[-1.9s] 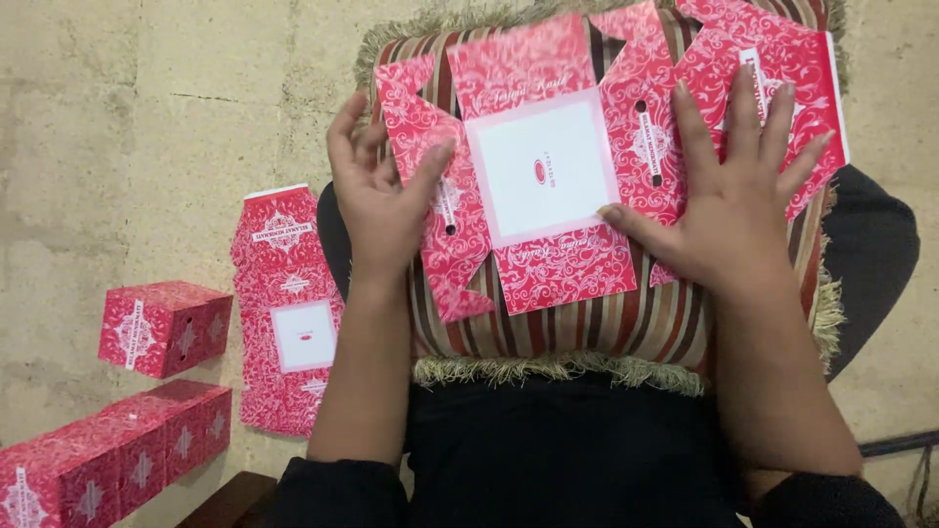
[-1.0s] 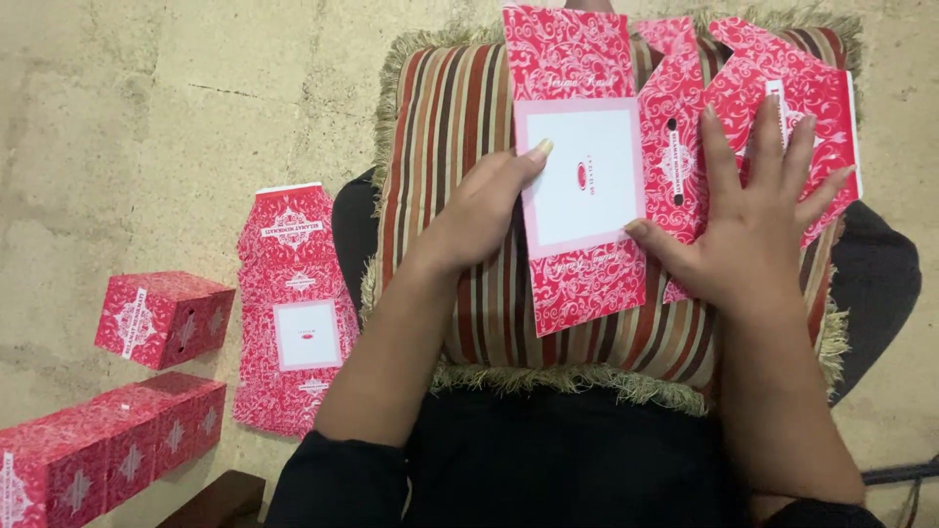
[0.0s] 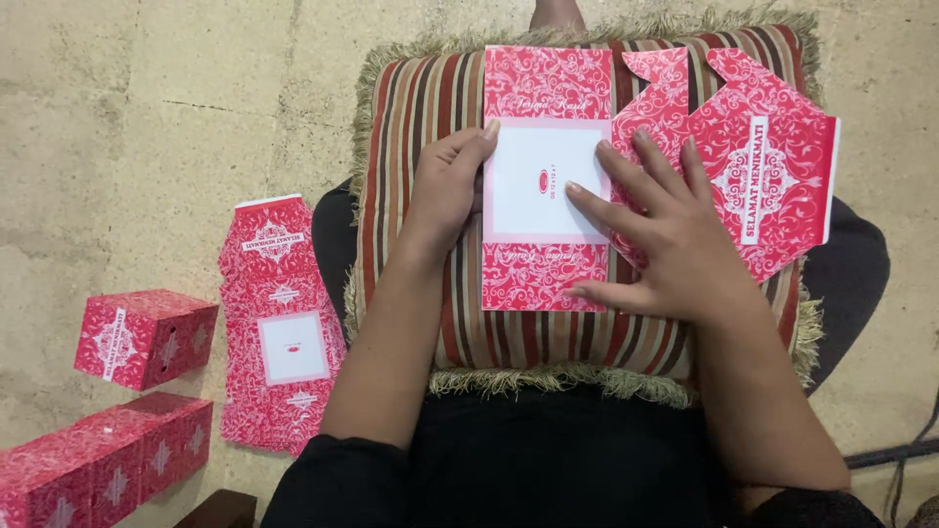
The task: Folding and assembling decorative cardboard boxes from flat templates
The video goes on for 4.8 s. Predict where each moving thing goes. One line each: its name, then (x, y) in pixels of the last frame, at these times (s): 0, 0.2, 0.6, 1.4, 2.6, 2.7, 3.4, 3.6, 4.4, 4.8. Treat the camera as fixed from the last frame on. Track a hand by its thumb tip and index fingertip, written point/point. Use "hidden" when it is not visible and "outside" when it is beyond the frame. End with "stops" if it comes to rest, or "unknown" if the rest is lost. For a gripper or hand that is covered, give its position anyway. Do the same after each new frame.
pink patterned cardboard box template: (643, 179) (644, 182) (644, 183) (645, 177) (631, 169) (629, 168) (644, 195) (659, 213) (662, 205) (628, 184)
striped fringed cushion: (584, 210) (584, 210) (584, 210) (584, 210) (584, 210) (584, 210) (603, 235) (617, 235) (609, 225) (584, 209)
left hand: (497, 128)/(489, 167) (497, 130)/(480, 170) (504, 135)/(506, 175) (501, 194)/(492, 229) (500, 191)/(487, 207) (503, 193)/(493, 201) (481, 218)/(359, 155) (491, 234)/(372, 161) (499, 241)/(370, 159) (482, 224)/(366, 162)
right hand: (574, 296)/(570, 192) (585, 302)/(572, 197) (572, 282)/(573, 178) (563, 271)/(571, 172) (574, 241)/(605, 158) (607, 217)/(662, 138) (721, 251)/(846, 175) (736, 269)/(855, 191) (742, 251)/(816, 194) (702, 220)/(839, 139)

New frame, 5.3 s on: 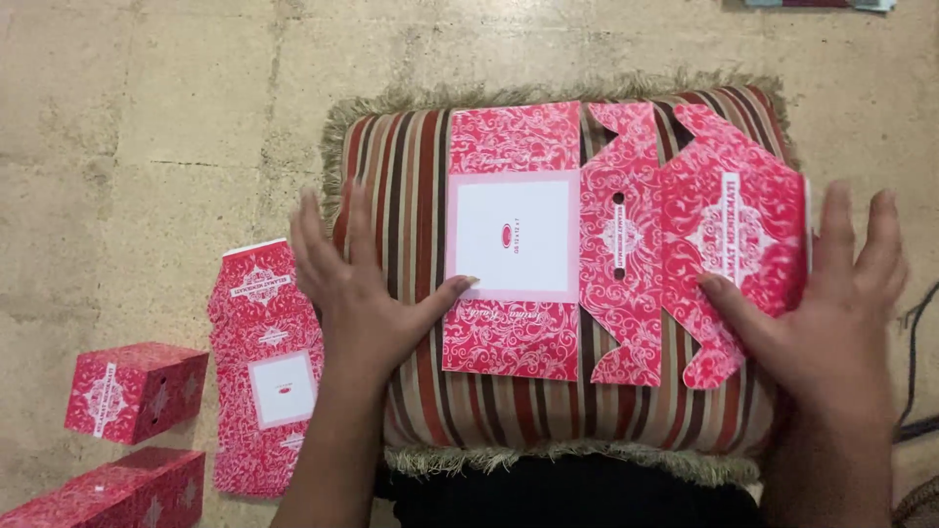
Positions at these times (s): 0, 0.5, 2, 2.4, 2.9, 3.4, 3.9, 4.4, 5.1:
pink patterned cardboard box template: (619, 239) (607, 242) (613, 239) (617, 235) (599, 228) (575, 186) (501, 88) (692, 268) (660, 195)
striped fringed cushion: (565, 276) (576, 256) stops
left hand: (467, 284)/(359, 189) (473, 292)/(436, 204) (456, 237)/(429, 197) (460, 281)/(417, 247) (442, 264)/(413, 242) (442, 238)/(424, 164) (436, 224)/(387, 204) (589, 334)/(609, 329) (555, 218)/(567, 202)
right hand: (701, 284)/(838, 181) (539, 322)/(551, 198) (548, 324)/(560, 193) (546, 319)/(560, 185) (656, 246)/(725, 143) (792, 195)/(840, 94) (838, 205)/(936, 92) (826, 170)/(832, 109) (756, 178)/(729, 161)

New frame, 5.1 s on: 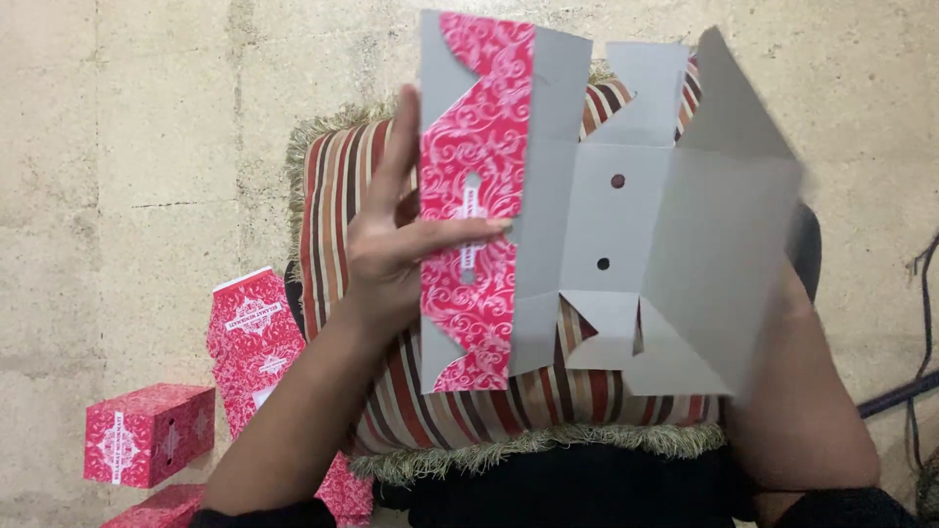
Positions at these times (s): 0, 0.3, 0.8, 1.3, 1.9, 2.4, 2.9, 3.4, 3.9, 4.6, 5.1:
pink patterned cardboard box template: (594, 213) (603, 206) (576, 217) (538, 239) (520, 212) (519, 207) (515, 214) (511, 207) (514, 210) (501, 210) (510, 212)
left hand: (491, 241)/(495, 227) (479, 217)/(537, 207) (526, 222)/(458, 138) (490, 231)/(483, 183) (474, 204)/(460, 165) (471, 197)/(456, 159) (471, 199)/(434, 138) (469, 198)/(403, 131) (472, 204)/(424, 126) (459, 194)/(416, 127) (432, 167)/(406, 138)
right hand: (690, 190)/(668, 174) (658, 184)/(664, 148) (611, 196)/(621, 178) (644, 173)/(644, 222) (609, 208)/(627, 248) (609, 218)/(622, 250) (597, 233)/(632, 278) (598, 248)/(620, 262) (604, 239)/(612, 229) (529, 182)/(632, 21) (499, 329)/(548, 111)

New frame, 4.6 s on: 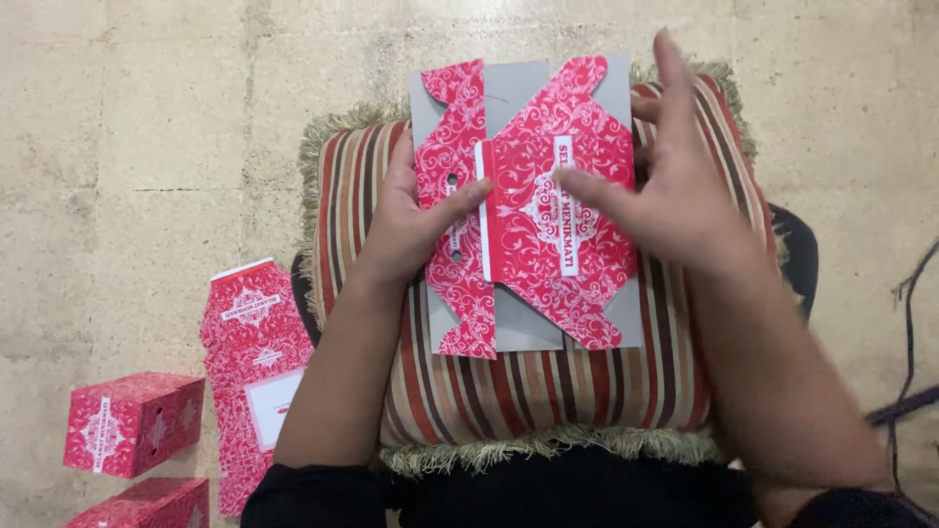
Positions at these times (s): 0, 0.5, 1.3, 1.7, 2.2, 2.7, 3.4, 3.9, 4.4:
pink patterned cardboard box template: (525, 205) (533, 208) (592, 171) (605, 161) (579, 184) (455, 202) (463, 199) (496, 208) (506, 247)
left hand: (488, 186)/(444, 120) (461, 158)/(432, 131) (425, 145)/(421, 105) (392, 141)/(403, 119) (498, 186)/(420, 121) (436, 129)/(468, 119) (334, 145)/(430, 111) (429, 206)/(459, 183) (411, 219)/(460, 197)
right hand: (557, 178)/(666, 31) (514, 322)/(583, 110) (757, 181)/(780, 162) (843, 154)/(801, 74) (849, 240)/(711, 103) (586, 284)/(531, 200) (526, 284)/(496, 210) (556, 226)/(544, 197) (591, 203)/(587, 196)

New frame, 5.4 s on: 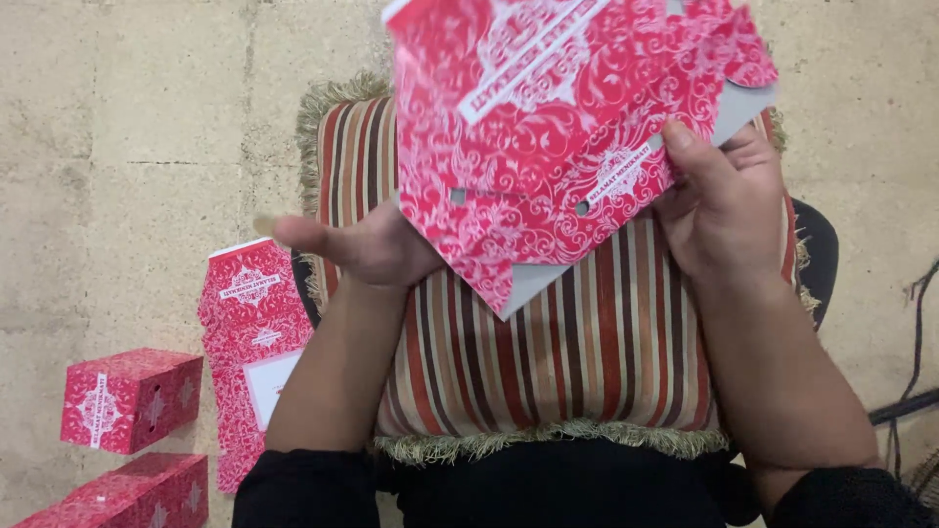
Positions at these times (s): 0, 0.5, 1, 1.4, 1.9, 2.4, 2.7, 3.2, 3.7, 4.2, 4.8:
pink patterned cardboard box template: (565, 117) (585, 95) (567, 96) (580, 100) (547, 122) (581, 104) (589, 100) (539, 161) (564, 129) (543, 146) (492, 163)
left hand: (284, 247)/(457, 128) (529, 247)/(526, 205) (520, 181)/(523, 183) (545, 208)/(550, 212) (545, 214)/(554, 251) (529, 202)/(534, 249) (507, 180)/(532, 193) (455, 169)/(455, 119) (457, 126)/(436, 88) (499, 155)/(421, 92) (412, 150)/(430, 121)
right hand: (670, 130)/(677, 115) (674, 127)/(678, 124) (608, 189)/(595, 213) (592, 215)/(583, 224) (575, 220)/(567, 233) (609, 200)/(596, 208) (606, 188)/(601, 216) (722, 97)/(635, 93) (798, 146)/(634, 83) (562, 341)/(552, 234) (613, 260)/(572, 156)

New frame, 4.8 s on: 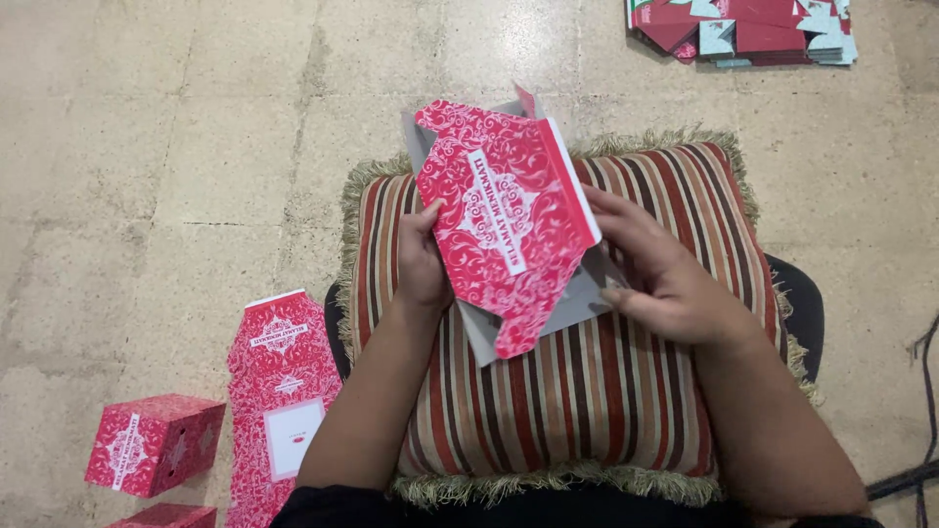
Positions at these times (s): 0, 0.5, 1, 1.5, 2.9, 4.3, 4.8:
pink patterned cardboard box template: (506, 227) (517, 221) (536, 259) (573, 259) (556, 259) (545, 277) (538, 275)
left hand: (440, 217)/(455, 194) (404, 198)/(426, 183) (413, 201)/(457, 149) (364, 183)/(408, 154) (528, 394)/(563, 274) (572, 294)/(579, 248) (565, 293)/(570, 260)
right hand: (607, 304)/(570, 221) (648, 229)/(632, 188) (651, 221)/(656, 172) (688, 215)/(666, 168) (781, 168)/(662, 160) (649, 280)/(667, 229) (613, 335)/(603, 299)

